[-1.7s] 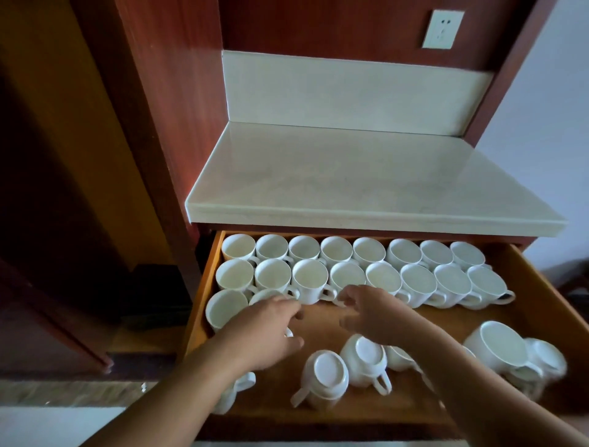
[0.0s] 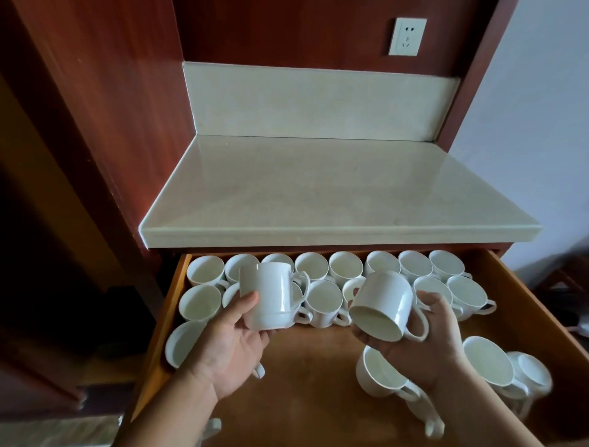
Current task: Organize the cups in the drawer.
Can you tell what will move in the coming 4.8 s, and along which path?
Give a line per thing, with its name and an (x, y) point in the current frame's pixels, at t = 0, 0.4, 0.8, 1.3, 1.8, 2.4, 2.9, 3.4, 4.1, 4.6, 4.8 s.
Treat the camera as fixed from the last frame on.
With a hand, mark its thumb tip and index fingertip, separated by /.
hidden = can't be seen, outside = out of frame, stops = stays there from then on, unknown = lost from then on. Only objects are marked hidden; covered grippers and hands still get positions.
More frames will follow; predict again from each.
white mug: (228, 344) (228, 344) (228, 344) (228, 344) (228, 344) (228, 344) (228, 344) (228, 344) (236, 344) stops
white mug: (268, 296) (272, 315) (273, 313) (293, 327) (301, 345) (297, 347) (289, 344) (289, 343) (284, 343) stops
white mug: (382, 305) (386, 300) (373, 304) (359, 310) (344, 334) (329, 350) (320, 349) (324, 345) stops
left hand: (264, 293)/(271, 286) (272, 303)/(279, 287) (277, 314)/(281, 286) (307, 355)/(292, 301) (305, 367)/(296, 310) (287, 366)/(289, 318) (273, 355)/(279, 315) (292, 361)/(285, 350) (280, 355)/(274, 328) (241, 354)/(253, 342) (246, 355)/(251, 342)
right hand: (415, 284)/(381, 285) (421, 271)/(378, 279) (387, 294)/(362, 288) (363, 309)/(367, 290) (332, 352)/(348, 302) (315, 362)/(311, 320) (308, 362)/(307, 318) (314, 363)/(331, 318) (317, 350)/(332, 316) (338, 326)/(340, 321) (332, 334)/(338, 319)

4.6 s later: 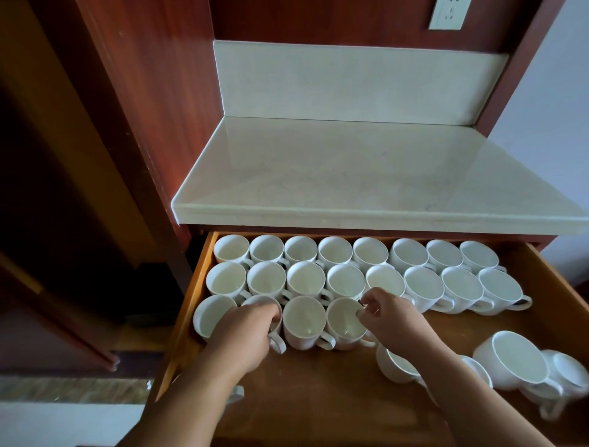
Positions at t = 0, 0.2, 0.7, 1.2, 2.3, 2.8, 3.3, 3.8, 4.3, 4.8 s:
white mug: (346, 323) (346, 323) (346, 322) (348, 324) (366, 315) stops
white mug: (398, 364) (398, 364) (398, 364) (398, 364) (424, 359) (458, 355) (463, 354) (444, 353) (430, 353) (431, 341)
white mug: (471, 373) (471, 373) (471, 373) (471, 373) (549, 397) outside outside (509, 313) (469, 325) (462, 327)
left hand: (264, 330)/(276, 319) (269, 331)/(274, 319) (286, 322)/(281, 301) (225, 333)/(222, 329) (412, 364)/(424, 330) (455, 344)/(462, 306) (491, 267)/(484, 266) (433, 339)/(413, 291) (421, 375)/(417, 326) (424, 362)/(420, 308)
right hand: (361, 310)/(363, 305) (355, 317)/(361, 303) (360, 309)/(360, 303) (361, 309)/(359, 303) (474, 406)/(443, 353) (510, 357)/(466, 284) (477, 283)/(466, 220) (467, 331)/(454, 277) (449, 346)/(437, 297) (445, 341)/(443, 303)

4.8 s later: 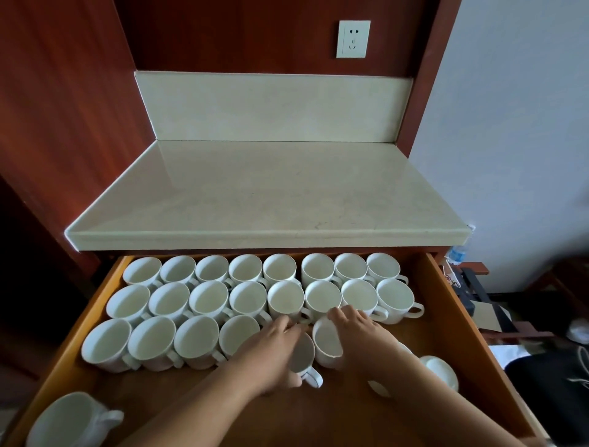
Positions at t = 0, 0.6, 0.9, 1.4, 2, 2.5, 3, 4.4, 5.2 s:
white mug: (300, 356) (284, 353) (277, 341) (272, 339) (282, 342) (284, 338) stops
white mug: (329, 341) (338, 332) (338, 332) (338, 332) (328, 342) (319, 336) (317, 330) stops
white mug: (388, 373) (388, 373) (388, 373) (388, 373) (388, 373) (388, 373) (388, 373) (388, 373) (387, 352)
white mug: (438, 374) (438, 374) (438, 374) (438, 374) (438, 374) (438, 374) (438, 374) (457, 308) (440, 332)
left hand: (301, 377)/(307, 323) (252, 348)/(259, 305) (238, 347)/(255, 309) (237, 350)/(254, 310) (286, 351)/(289, 318) (294, 354)/(292, 343) (378, 361)/(382, 325) (469, 313)/(441, 293) (403, 375)/(396, 314)
right hand: (321, 355)/(329, 317) (273, 370)/(292, 333) (266, 358)/(285, 317) (263, 357)/(283, 322) (323, 344)/(339, 307) (310, 355)/(332, 317) (419, 349)/(412, 325) (447, 323)/(429, 257) (436, 348)/(424, 298)

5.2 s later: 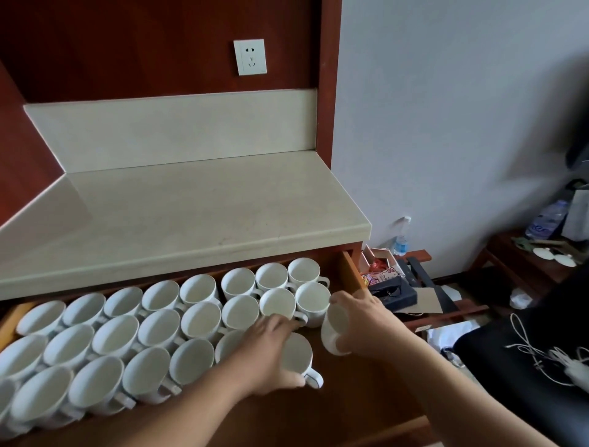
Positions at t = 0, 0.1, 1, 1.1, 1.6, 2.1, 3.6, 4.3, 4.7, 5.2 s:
white mug: (229, 347) (229, 347) (229, 347) (229, 347) (235, 351) (240, 354) stops
white mug: (294, 358) (296, 359) (291, 345) (290, 343) (284, 346) stops
white mug: (338, 328) (335, 337) (317, 336) stops
left hand: (307, 379)/(303, 318) (304, 383)/(304, 324) (300, 360)/(290, 327) (298, 360)/(286, 332) (269, 367)/(275, 323) (271, 364)/(272, 334) (199, 321)/(206, 312) outside outside outside
right hand: (338, 344)/(328, 297) (335, 353)/(325, 307) (316, 351)/(314, 312) (317, 349)/(314, 310) (316, 356)/(327, 311) (312, 356)/(323, 312) (250, 295)/(256, 297) outside outside outside

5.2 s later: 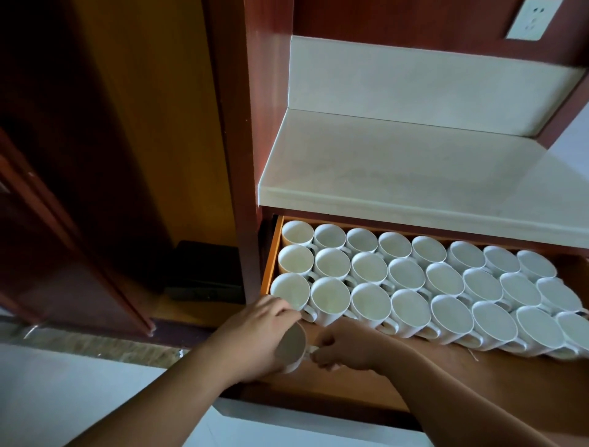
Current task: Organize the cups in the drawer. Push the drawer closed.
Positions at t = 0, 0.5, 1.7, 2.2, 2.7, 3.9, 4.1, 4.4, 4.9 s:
white mug: (287, 347) (289, 340) (314, 230) (314, 230) (314, 230) (314, 230) (314, 230) (314, 230) hidden
left hand: (291, 347)/(307, 306) (298, 347)/(303, 321) (411, 402)/(379, 429) (402, 375)/(381, 404) (384, 304)/(366, 327) (364, 271)/(324, 254) (364, 260)/(302, 253) (366, 247)/(303, 243) (362, 224)/(310, 222)
right hand: (315, 354)/(323, 362) (313, 355)/(321, 363) outside (574, 411)/outside (517, 347)/(558, 358) (532, 292)/(564, 276) (521, 281)/(574, 285) (511, 266)/(568, 272) (501, 239)/(552, 248)

